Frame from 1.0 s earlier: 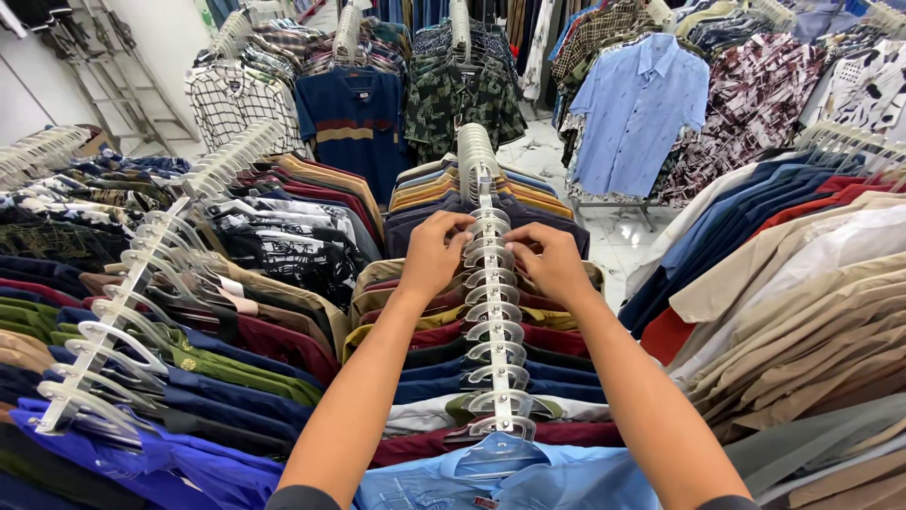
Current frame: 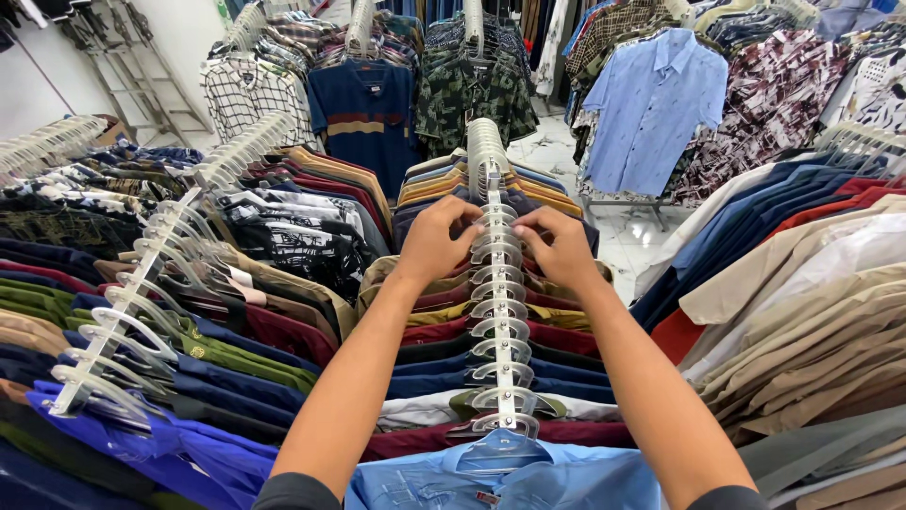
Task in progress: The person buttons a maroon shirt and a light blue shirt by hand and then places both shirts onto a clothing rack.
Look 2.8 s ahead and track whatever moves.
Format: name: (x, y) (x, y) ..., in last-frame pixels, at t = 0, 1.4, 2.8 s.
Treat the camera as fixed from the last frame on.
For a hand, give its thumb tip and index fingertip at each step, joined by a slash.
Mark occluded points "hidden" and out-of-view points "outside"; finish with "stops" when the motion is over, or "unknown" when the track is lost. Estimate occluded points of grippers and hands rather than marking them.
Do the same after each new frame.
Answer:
left hand: (482, 231)/(482, 217) (494, 225)/(496, 197) (492, 224)/(494, 197)
right hand: (515, 227)/(514, 223) (507, 229)/(503, 202) (504, 230)/(501, 203)

